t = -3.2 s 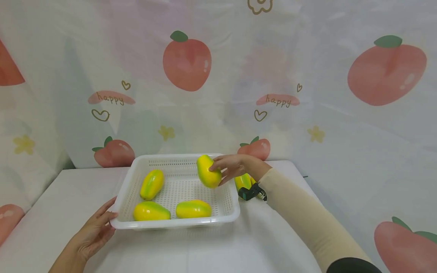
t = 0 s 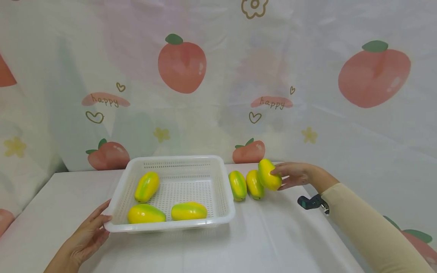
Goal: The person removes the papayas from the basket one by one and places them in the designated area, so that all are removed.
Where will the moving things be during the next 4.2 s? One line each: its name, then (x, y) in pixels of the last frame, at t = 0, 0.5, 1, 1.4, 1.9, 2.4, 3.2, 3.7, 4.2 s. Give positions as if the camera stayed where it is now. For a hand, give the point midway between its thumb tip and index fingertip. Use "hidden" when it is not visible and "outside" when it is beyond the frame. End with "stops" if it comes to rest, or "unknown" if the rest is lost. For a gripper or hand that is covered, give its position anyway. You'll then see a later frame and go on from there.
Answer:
yellow-green papaya: (270, 174) (276, 177) (277, 179) (276, 182) stops
right hand: (277, 171) (284, 174) (286, 177) (285, 179) (283, 181) (283, 181) (287, 178) (278, 167) (258, 166)

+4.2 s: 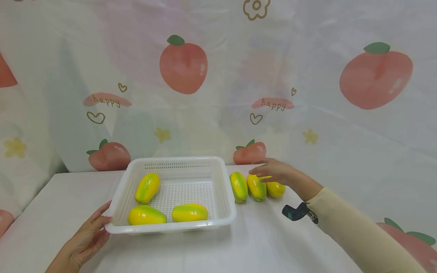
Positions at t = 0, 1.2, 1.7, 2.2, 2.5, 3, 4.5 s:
yellow-green papaya: (190, 213) (190, 213) (190, 213) (190, 213) (190, 213) (190, 213) (189, 204)
right hand: (259, 167) (208, 193) (200, 200) (197, 207) (197, 210) (197, 210) (198, 198)

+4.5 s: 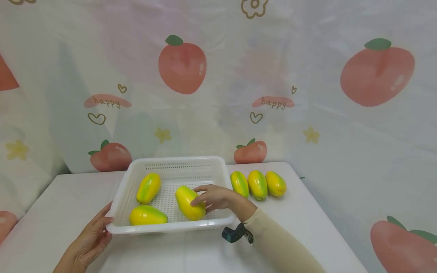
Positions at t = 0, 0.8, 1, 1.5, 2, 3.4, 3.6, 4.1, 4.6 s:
yellow-green papaya: (190, 203) (198, 199) (201, 197) (208, 195) (216, 197) (247, 204) (250, 205) (253, 211) (254, 216)
right hand: (199, 198) (207, 194) (211, 191) (218, 190) (227, 192) (261, 197) (263, 198) (264, 204) (265, 210)

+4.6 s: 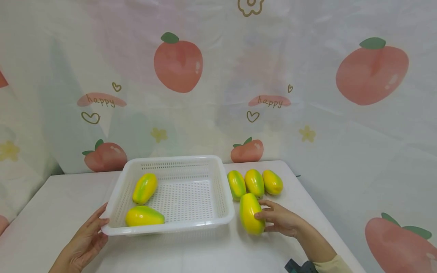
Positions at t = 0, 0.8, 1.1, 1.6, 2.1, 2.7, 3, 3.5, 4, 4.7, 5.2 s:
right hand: (262, 208) (263, 211) (262, 210) (261, 210) (262, 207) (264, 197) (254, 182) (209, 172) (177, 176) (163, 174) (164, 178)

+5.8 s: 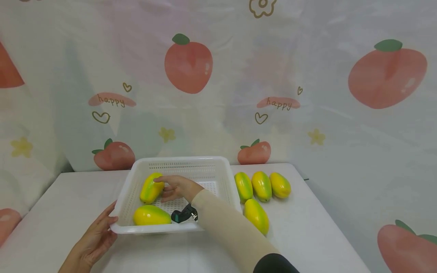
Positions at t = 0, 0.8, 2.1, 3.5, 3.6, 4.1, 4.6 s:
yellow-green papaya: (152, 188) (151, 188) (151, 188) (158, 186) (159, 187) (164, 190) (174, 196)
right hand: (167, 182) (163, 184) (162, 184) (167, 182) (168, 183) (175, 186) (185, 189)

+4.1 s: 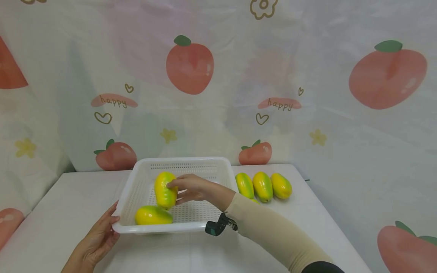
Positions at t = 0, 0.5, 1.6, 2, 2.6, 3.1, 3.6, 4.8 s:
yellow-green papaya: (166, 190) (175, 196) (198, 196) (203, 198) (213, 195) (222, 195) (236, 195) (268, 202)
right hand: (176, 186) (187, 189) (209, 189) (215, 190) (225, 187) (236, 185) (248, 186) (280, 194)

